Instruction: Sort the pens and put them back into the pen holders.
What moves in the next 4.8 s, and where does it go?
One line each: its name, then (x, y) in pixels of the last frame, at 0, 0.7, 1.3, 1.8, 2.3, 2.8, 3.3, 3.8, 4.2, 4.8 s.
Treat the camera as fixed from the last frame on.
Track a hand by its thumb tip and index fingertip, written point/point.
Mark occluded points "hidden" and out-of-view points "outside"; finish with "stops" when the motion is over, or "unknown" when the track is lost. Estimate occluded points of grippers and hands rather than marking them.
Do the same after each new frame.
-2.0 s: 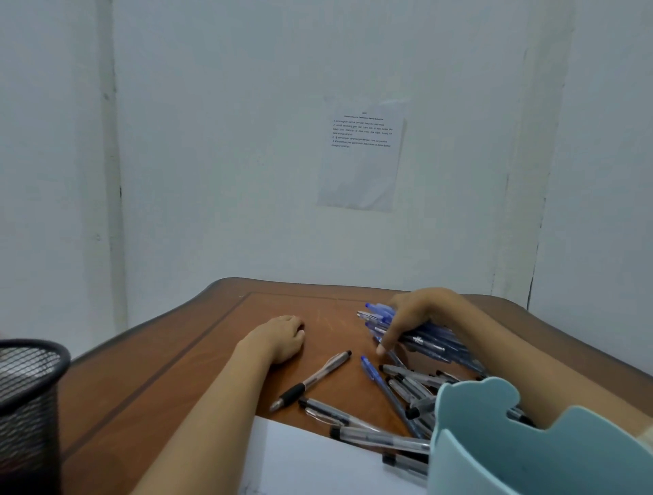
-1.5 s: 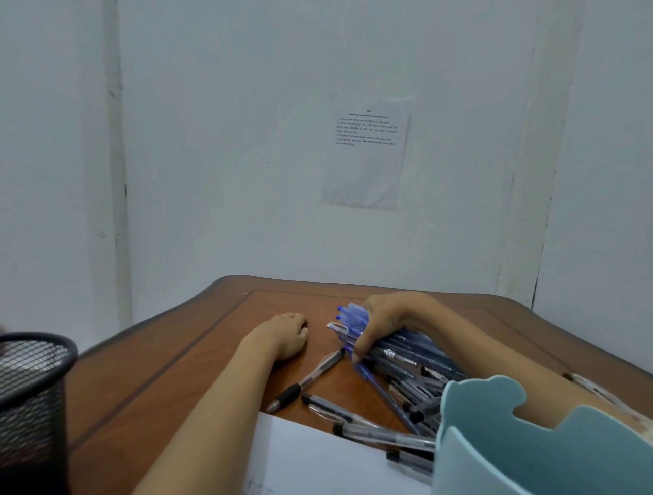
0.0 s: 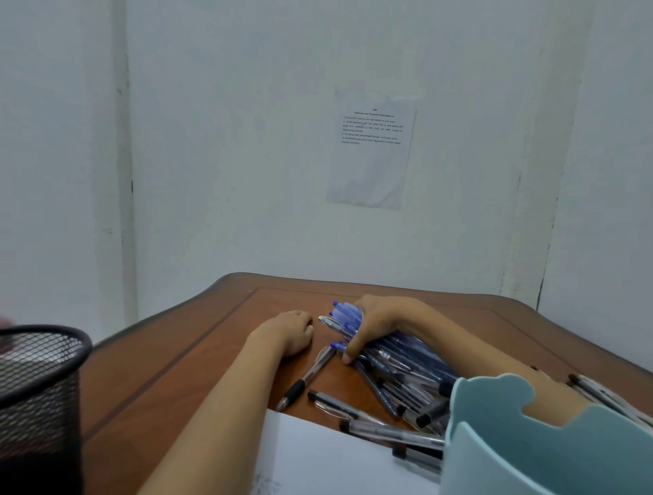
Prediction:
bunch of blue pens: (388, 345) (414, 304) (478, 247) (618, 241) outside outside outside (605, 279) (570, 273) (586, 405)
light blue pen holder: (546, 451) (546, 451) (546, 451) (546, 451) (459, 435) (447, 439) (448, 446) (450, 451) (451, 453) (451, 447)
left hand: (310, 323)/(310, 316) (313, 323)/(313, 312) (321, 283)/(334, 285) (467, 279)/(438, 267) outside/(515, 461) outside/(490, 449) outside/(492, 459) outside/(508, 470) outside/(524, 483) outside/(517, 474)
right hand: (341, 358)/(352, 329) (372, 286)/(379, 284) (445, 215)/(463, 201) (563, 195)/(597, 160) (651, 108)/outside outside outside/(622, 91) (528, 159)/(559, 132) (489, 183)/(514, 147) (515, 183)/(517, 206)

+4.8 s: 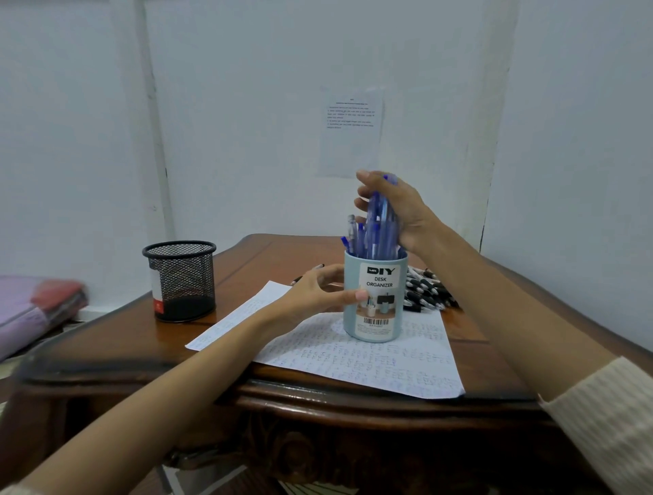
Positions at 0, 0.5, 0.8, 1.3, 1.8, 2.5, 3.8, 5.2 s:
bunch of blue pens: (375, 237) (375, 249) (377, 248) (377, 249) (380, 248) (371, 247) (533, 237) (542, 244)
light blue pen holder: (374, 296) (374, 297) (375, 296) (376, 297) (376, 296) (373, 296) (527, 281) (536, 283)
left hand: (369, 291)/(368, 268) (366, 293)/(366, 268) (363, 296)/(358, 280) (362, 293)/(359, 277) (364, 293)/(358, 276) (364, 295)/(360, 280) (355, 317)/(364, 311) (352, 284)/(353, 283)
right hand: (358, 174)/(362, 180) (382, 171)/(369, 197) (392, 178)/(349, 226) (348, 221)/(336, 217) (360, 185)/(347, 187) (378, 245)/(352, 220) (516, 259)/(522, 242) (546, 193)/(569, 182)

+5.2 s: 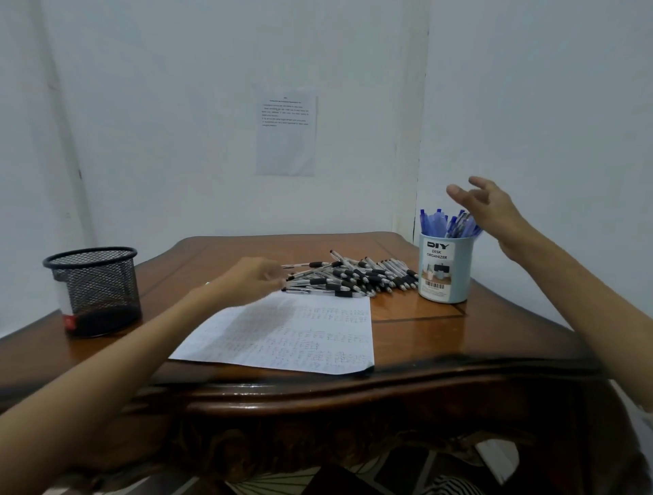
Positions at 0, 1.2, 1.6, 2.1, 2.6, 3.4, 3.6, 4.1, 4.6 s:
bunch of black pens: hidden (308, 284) (308, 284) (313, 283) (306, 282) (321, 286) (316, 284) (318, 284) (310, 281)
bunch of black pens: (380, 276) (375, 278) (371, 279) (375, 280) (366, 279) stops
left hand: (286, 278)/(289, 277) (278, 283)/(256, 264) (267, 269)/(258, 277) (304, 293)/(314, 275) (265, 268)/(236, 266) (336, 275)/(302, 256) (321, 264)/(306, 249) (320, 252)/(319, 268) (283, 249)/(271, 265)
right hand: (447, 185)/(467, 175) (360, 253)/(383, 259) (338, 265)/(367, 253) (336, 268)/(363, 251) (334, 272)/(361, 253) (346, 272)/(366, 257) (345, 272)/(362, 259) (346, 268)/(364, 261) (335, 270)/(366, 259)

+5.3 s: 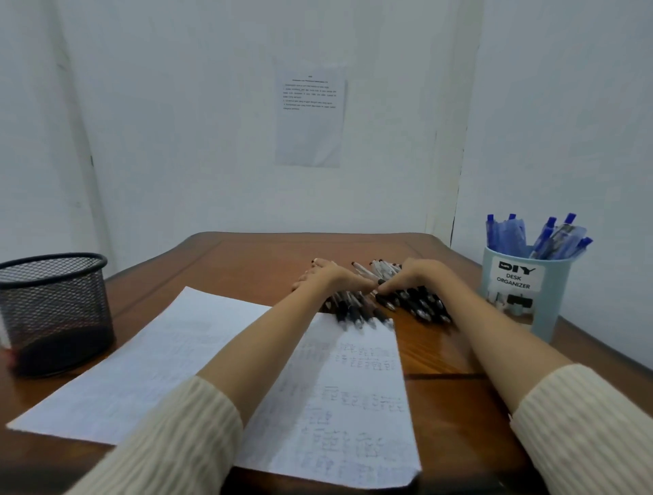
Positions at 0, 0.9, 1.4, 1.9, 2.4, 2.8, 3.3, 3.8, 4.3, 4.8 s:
bunch of black pens: (349, 302) (329, 296) (302, 278) (225, 231) (230, 269) (263, 295) (273, 301) (255, 310) (232, 324) (232, 324)
bunch of black pens: (408, 293) (401, 286) (409, 277) (389, 254) (387, 267) (386, 278) (381, 292) (367, 312) stops
left hand: (381, 282)/(325, 268) (344, 284)/(326, 279) (330, 261)/(322, 265) (289, 198)/(286, 201) (273, 232)/(269, 238) (304, 269)/(296, 270) (315, 274)/(302, 273) (309, 271)/(299, 268) (263, 214)/(274, 210) (244, 303)/(245, 283)
right hand: (369, 297)/(403, 276) (378, 292)/(399, 267) (384, 278)/(392, 269) (371, 241)/(381, 229) (369, 255)/(374, 257) (357, 273)/(377, 261) (357, 273)/(377, 267) (310, 270)/(316, 256) (239, 346)/(223, 320) (261, 325)/(251, 306)

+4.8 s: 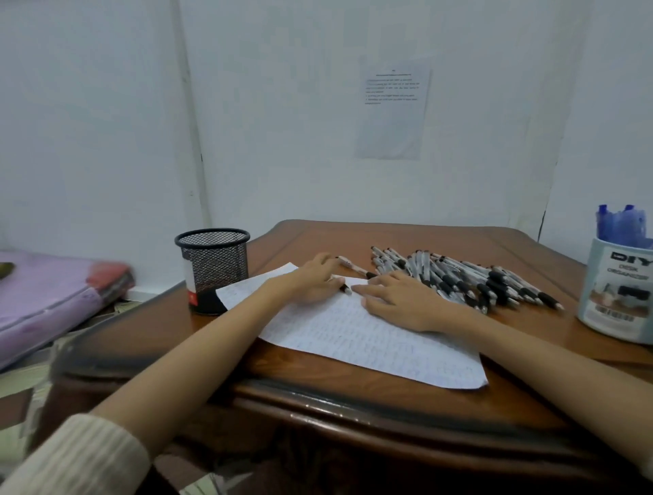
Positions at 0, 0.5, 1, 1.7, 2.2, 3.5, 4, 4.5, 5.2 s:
black mesh pen holder: (215, 269) (215, 269) (210, 271) (275, 247) (273, 255) stops
bunch of black pens: (400, 265) (400, 265) (400, 265) (400, 265) (400, 265) (432, 264) (411, 244) (435, 195) (401, 202)
bunch of black pens: (471, 283) (471, 283) (471, 283) (471, 283) (471, 283) (512, 271) (503, 242) (481, 210) (481, 219)
left hand: (344, 278)/(341, 262) (297, 248)/(305, 235) (233, 259)/(223, 228) (298, 233)/(277, 197) (357, 229)/(344, 205) (432, 280)/(414, 269) (410, 243)/(399, 235) (415, 197)/(416, 145) (400, 193)/(363, 169)
right hand: (361, 297)/(348, 282) (300, 306)/(294, 288) (299, 312)/(291, 295) (304, 303)/(299, 296) (391, 245)/(395, 247) (466, 268)/(477, 249) (471, 234)/(476, 227) (439, 207)/(458, 192) (443, 214)/(481, 186)

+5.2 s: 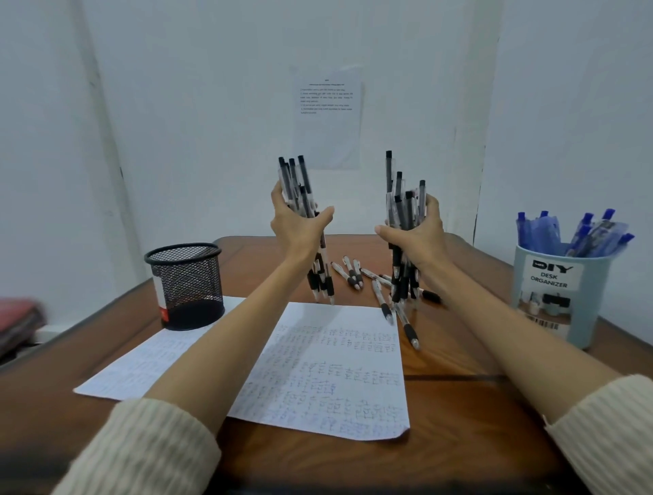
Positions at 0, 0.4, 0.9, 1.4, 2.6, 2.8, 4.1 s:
bunch of black pens: (306, 225) (327, 242) (324, 252) (331, 253) (136, 190) (140, 199) (174, 250)
bunch of black pens: (405, 235) (415, 244) (401, 255) (388, 254) (212, 179) (209, 197) (194, 248)
left hand: (330, 207)/(290, 182) (346, 247)/(331, 233) (344, 242)/(331, 235) (350, 246)/(333, 236) (163, 179)/(142, 170) (171, 184)/(143, 180) (125, 182)/(127, 161)
right hand: (375, 227)/(411, 196) (387, 239)/(411, 223) (378, 260)/(387, 254) (360, 263)/(366, 245) (202, 170)/(220, 168) (195, 191)/(215, 188) (205, 189)/(189, 198)

